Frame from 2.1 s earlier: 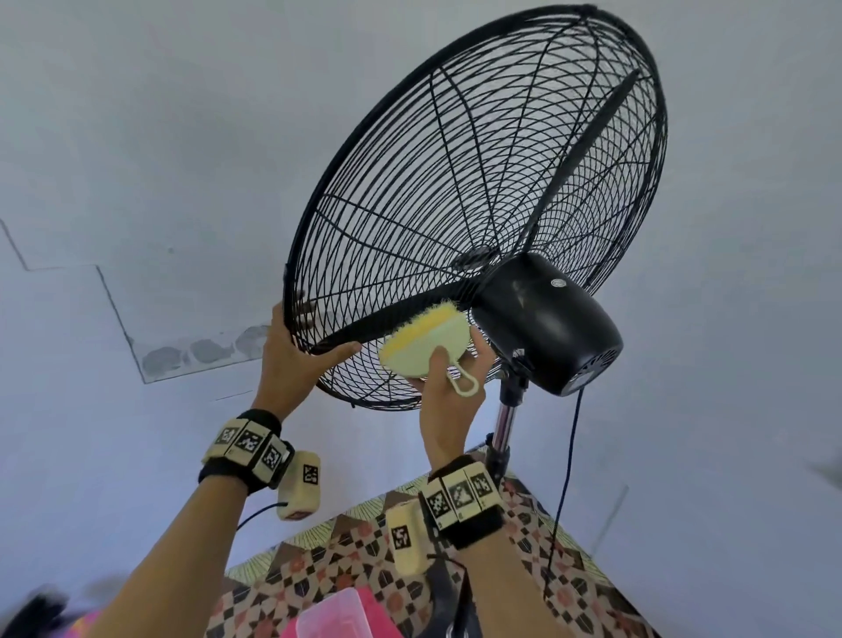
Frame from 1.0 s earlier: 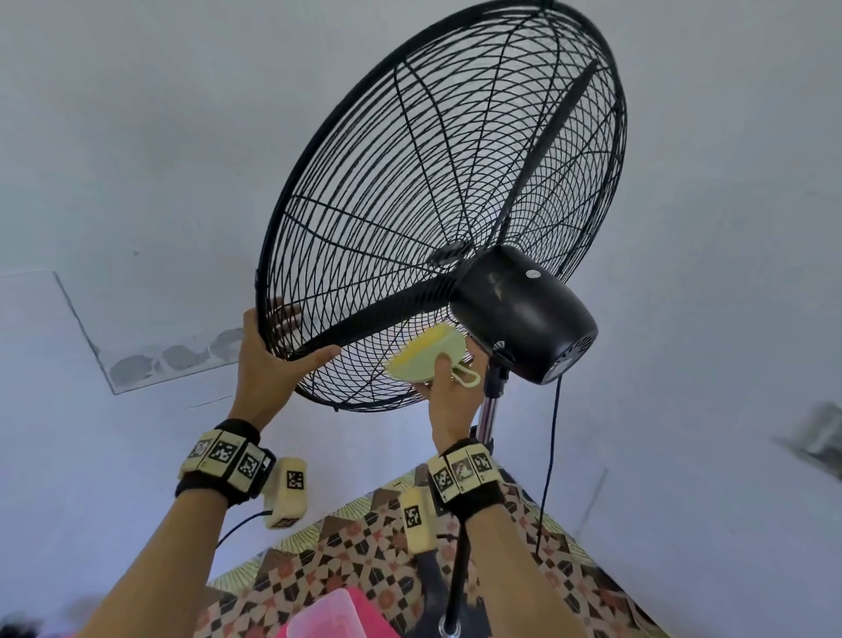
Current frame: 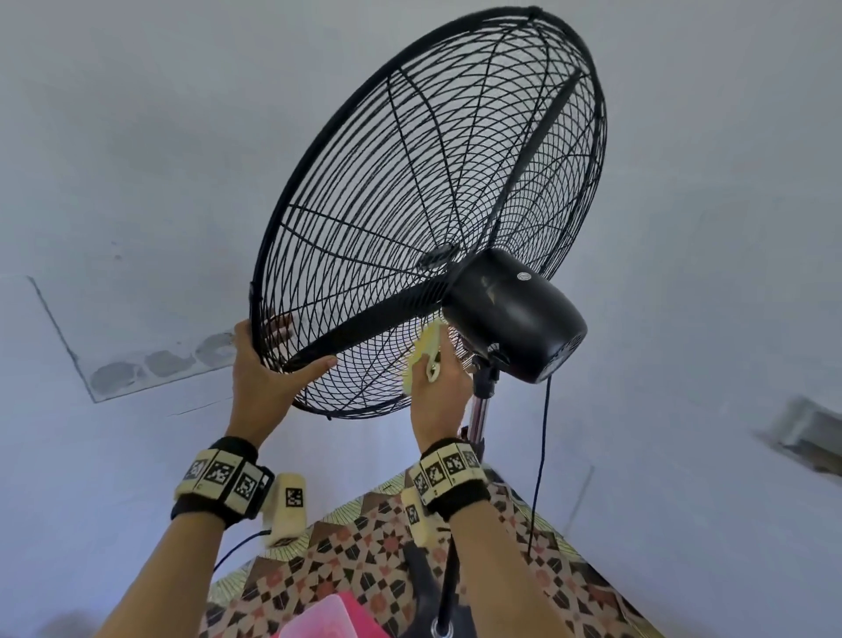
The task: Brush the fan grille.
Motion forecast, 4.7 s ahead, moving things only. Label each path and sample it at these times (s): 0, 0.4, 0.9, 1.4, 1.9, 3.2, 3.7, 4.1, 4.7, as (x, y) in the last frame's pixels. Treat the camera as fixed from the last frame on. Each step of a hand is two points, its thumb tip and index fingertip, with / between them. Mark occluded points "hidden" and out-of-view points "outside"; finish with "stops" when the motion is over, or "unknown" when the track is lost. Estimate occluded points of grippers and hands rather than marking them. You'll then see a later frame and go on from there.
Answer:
yellow cleaning brush: (424, 355) (429, 345) (436, 349) (441, 331) (431, 357) (424, 366) (428, 368) (419, 376) (396, 389)
left hand: (332, 361)/(279, 317) (331, 362)/(279, 319) (333, 364)/(278, 321) (335, 363)/(280, 320) (336, 378)/(288, 336) (334, 383)/(286, 343) stops
right hand: (426, 352)/(446, 320) (430, 354)/(447, 323) (440, 358)/(453, 334) (443, 348)/(457, 323) (448, 357)/(464, 342) (446, 380)/(464, 362) (450, 381)/(467, 361) (442, 389)/(459, 369) (412, 408)/(430, 386)

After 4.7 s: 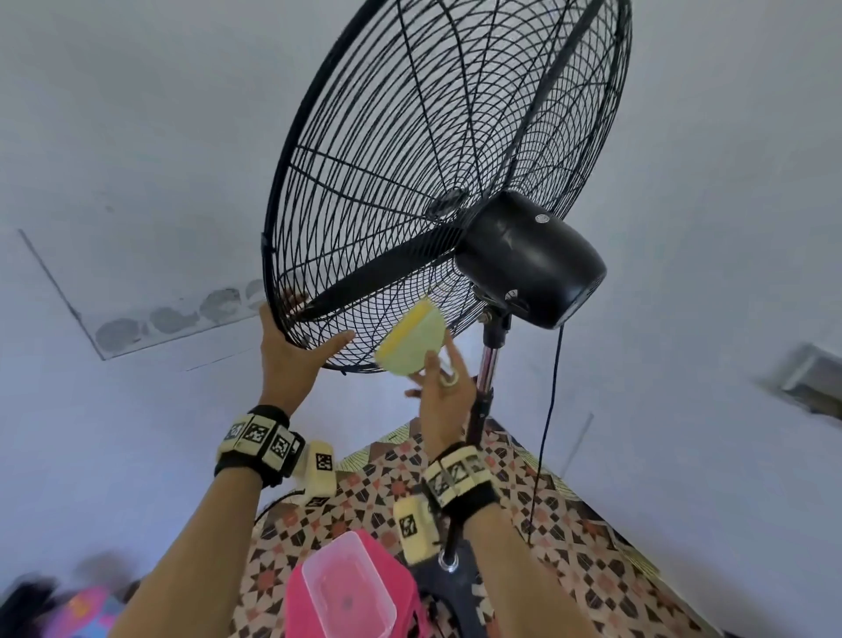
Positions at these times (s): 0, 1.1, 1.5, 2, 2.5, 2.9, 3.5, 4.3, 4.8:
yellow cleaning brush: (412, 338) (400, 357) (394, 372) (322, 418) (332, 400) (347, 400) (377, 399) (373, 391) (367, 390)
left hand: (349, 331)/(296, 296) (351, 333)/(301, 295) (341, 340)/(307, 297) (333, 348)/(313, 306) (335, 350)/(313, 302) (333, 351)/(311, 304) (335, 349)/(311, 301) (354, 357)/(325, 324) (346, 362)/(319, 333)
right hand: (429, 357)/(446, 334) (421, 377)/(442, 355) (409, 393)/(432, 371) (341, 435)/(346, 423) (327, 414)/(329, 405) (345, 412)/(351, 403) (367, 415)/(377, 403) (352, 408)/(352, 404) (354, 410)/(350, 405)

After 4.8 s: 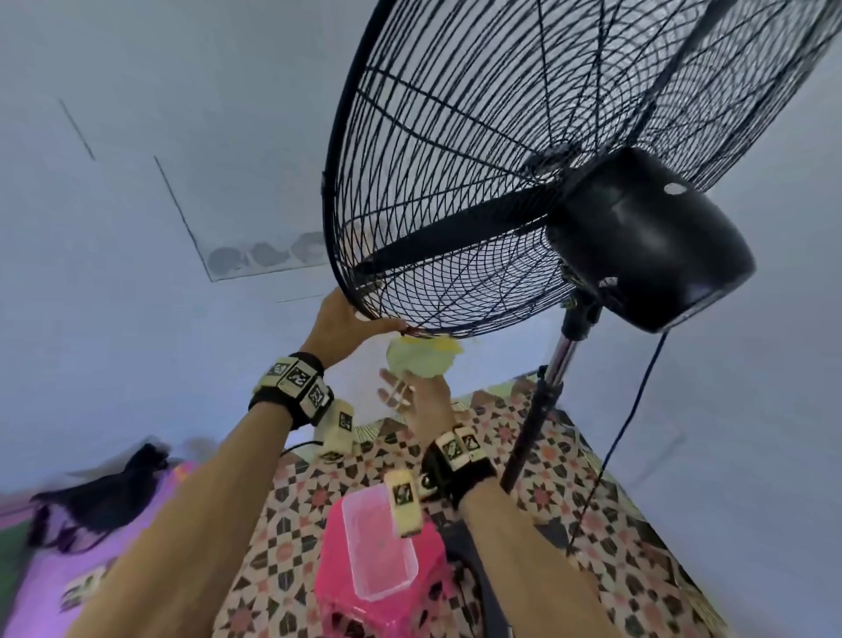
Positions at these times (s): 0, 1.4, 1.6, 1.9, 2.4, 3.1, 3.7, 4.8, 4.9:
yellow cleaning brush: (421, 357) (449, 351) (428, 354) (441, 348) (444, 329) (483, 316) (477, 308) (519, 289) (507, 287)
left hand: (402, 324)/(382, 289) (408, 319)/(374, 274) (410, 316)/(376, 272) (409, 315)/(374, 270) (421, 305)/(375, 273) (420, 296)/(349, 281) (422, 300)/(357, 284) (424, 302)/(356, 286) (423, 301)/(351, 287)
right hand: (405, 374)/(402, 367) (442, 372)/(443, 358) (438, 381)/(435, 366) (448, 373)/(448, 356) (457, 354)/(454, 339) (491, 337)/(489, 328) (496, 332)/(493, 318) (530, 309)/(528, 300) (522, 311)/(517, 298)

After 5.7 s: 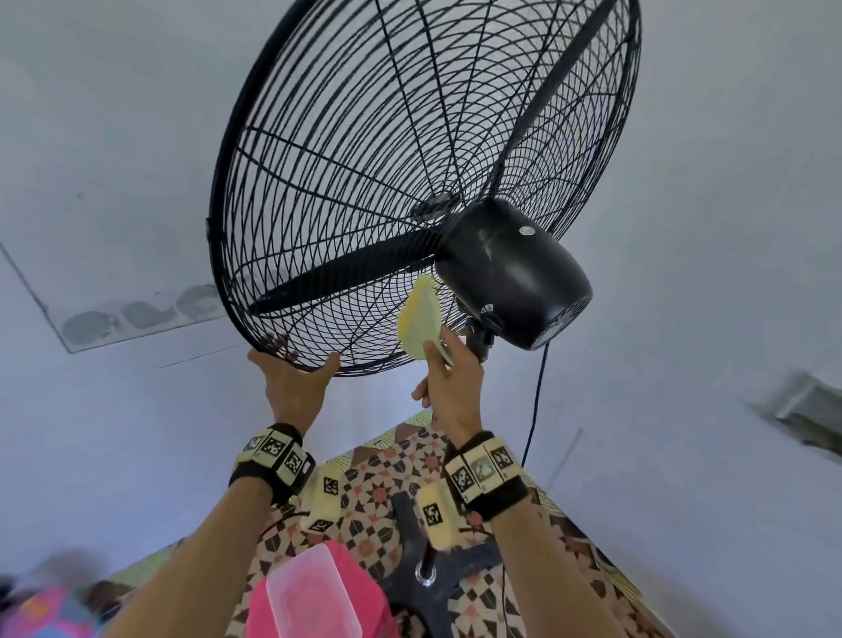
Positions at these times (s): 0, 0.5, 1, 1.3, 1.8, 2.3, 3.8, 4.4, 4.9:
yellow cleaning brush: (421, 320) (439, 326) (439, 320) (440, 319) (436, 314) (425, 334) (423, 341) (394, 389) (408, 376)
left hand: (333, 352)/(257, 348) (339, 354)/(252, 349) (337, 352)/(252, 348) (336, 354)/(255, 349) (336, 353)/(259, 347) (335, 354)/(260, 350) (357, 369)/(319, 359) (359, 371)/(327, 363) (361, 372)/(335, 368)
right hand: (435, 343)/(430, 329) (444, 353)/(447, 335) (442, 349)/(449, 325) (442, 347)/(445, 332) (437, 340)/(445, 319) (424, 360)/(435, 343) (423, 370)/(436, 345) (400, 409)/(410, 389) (408, 405)/(419, 385)

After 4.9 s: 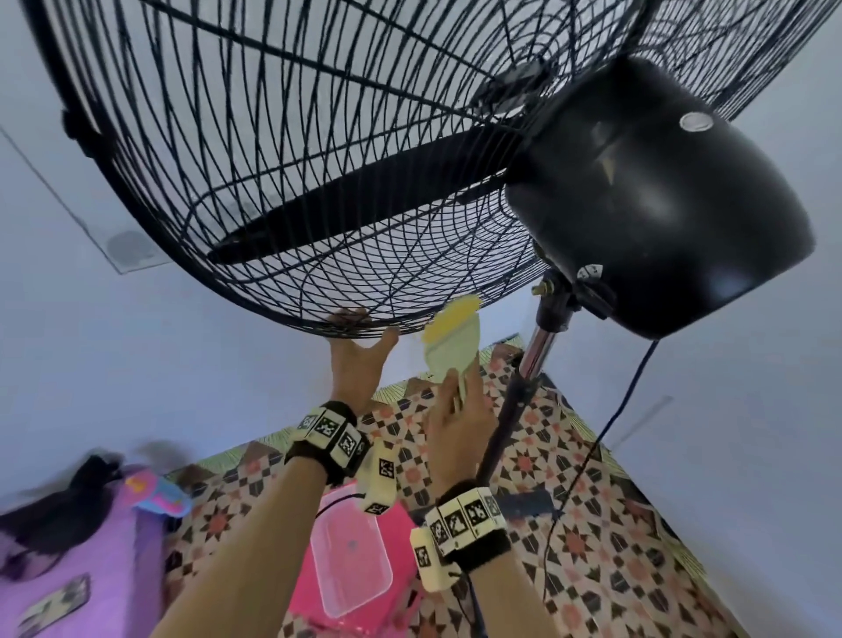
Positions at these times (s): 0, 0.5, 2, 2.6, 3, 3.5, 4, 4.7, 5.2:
yellow cleaning brush: (453, 338) (409, 358) (456, 366) (432, 358) (431, 359) (457, 352) (488, 333) (440, 346) (460, 332)
right hand: (449, 376)/(467, 350) (404, 372)/(400, 384) (442, 385)/(437, 385) (420, 379)/(413, 384) (424, 377)/(422, 371) (451, 375)/(457, 362) (469, 362)/(474, 356) (440, 378)/(442, 363) (463, 350)/(464, 336)

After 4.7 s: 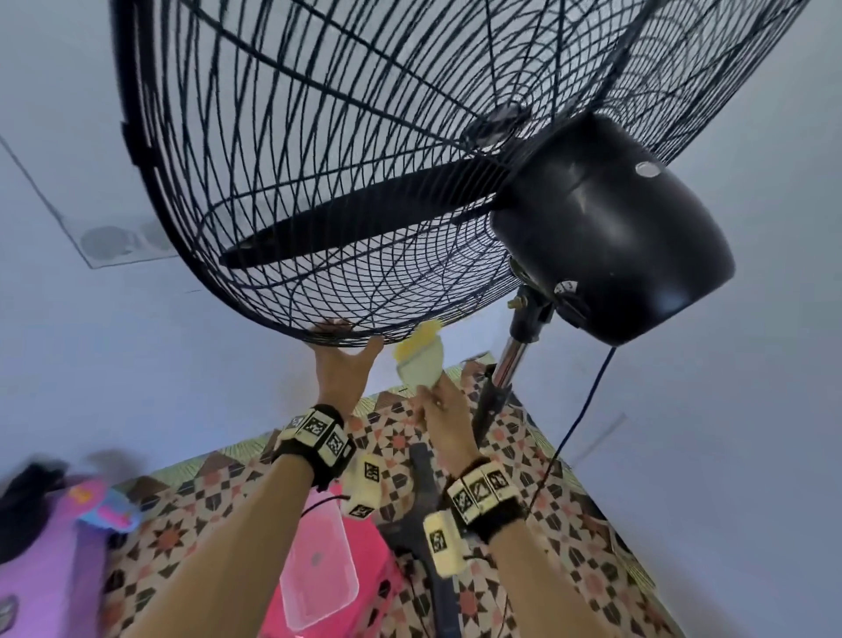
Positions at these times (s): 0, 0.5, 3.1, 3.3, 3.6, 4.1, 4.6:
yellow cleaning brush: (420, 355) (441, 342) (496, 294) (472, 289) (486, 283) (481, 280) (468, 287)
left hand: (377, 337)/(338, 326) (392, 333)/(331, 321) (402, 340)/(400, 334) (396, 352)/(395, 337) (397, 347)/(394, 335) (396, 350)/(391, 331) (400, 347)/(397, 341)
right hand: (419, 385)/(421, 371) (443, 358)/(444, 345) (484, 326)/(495, 298) (466, 326)/(474, 298) (475, 311)/(487, 286) (467, 318)/(481, 283) (457, 329)/(476, 297)

